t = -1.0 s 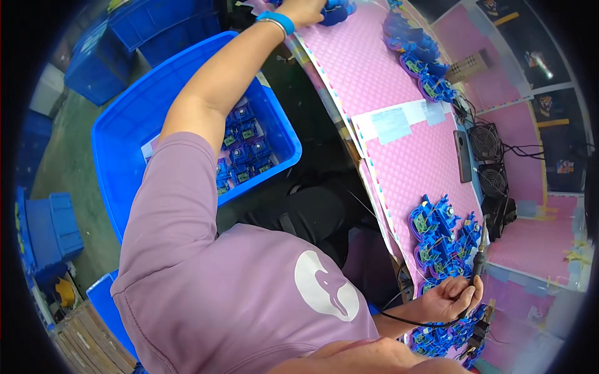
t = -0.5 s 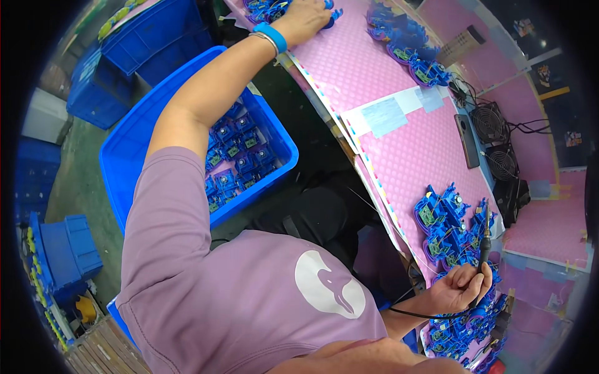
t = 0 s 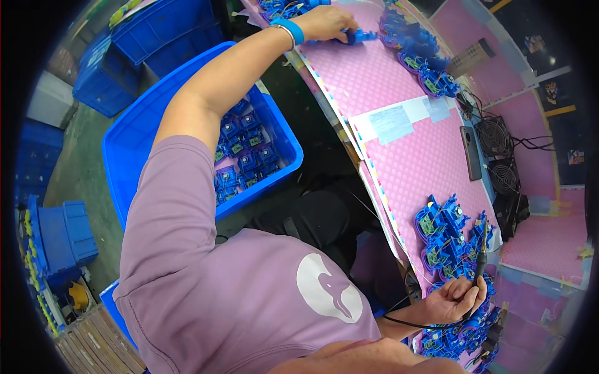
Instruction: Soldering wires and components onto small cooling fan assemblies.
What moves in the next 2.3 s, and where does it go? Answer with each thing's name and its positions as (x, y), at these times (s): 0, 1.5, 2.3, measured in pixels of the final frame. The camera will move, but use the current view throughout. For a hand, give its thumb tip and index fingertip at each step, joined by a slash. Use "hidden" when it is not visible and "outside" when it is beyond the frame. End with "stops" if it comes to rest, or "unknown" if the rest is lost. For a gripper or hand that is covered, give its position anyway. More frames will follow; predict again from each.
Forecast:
blue plastic fan assembly: (357, 36) (164, 159) (163, 159)
left hand: (346, 38)/(350, 33) (173, 169)/(170, 160) (212, 135)/(205, 123)

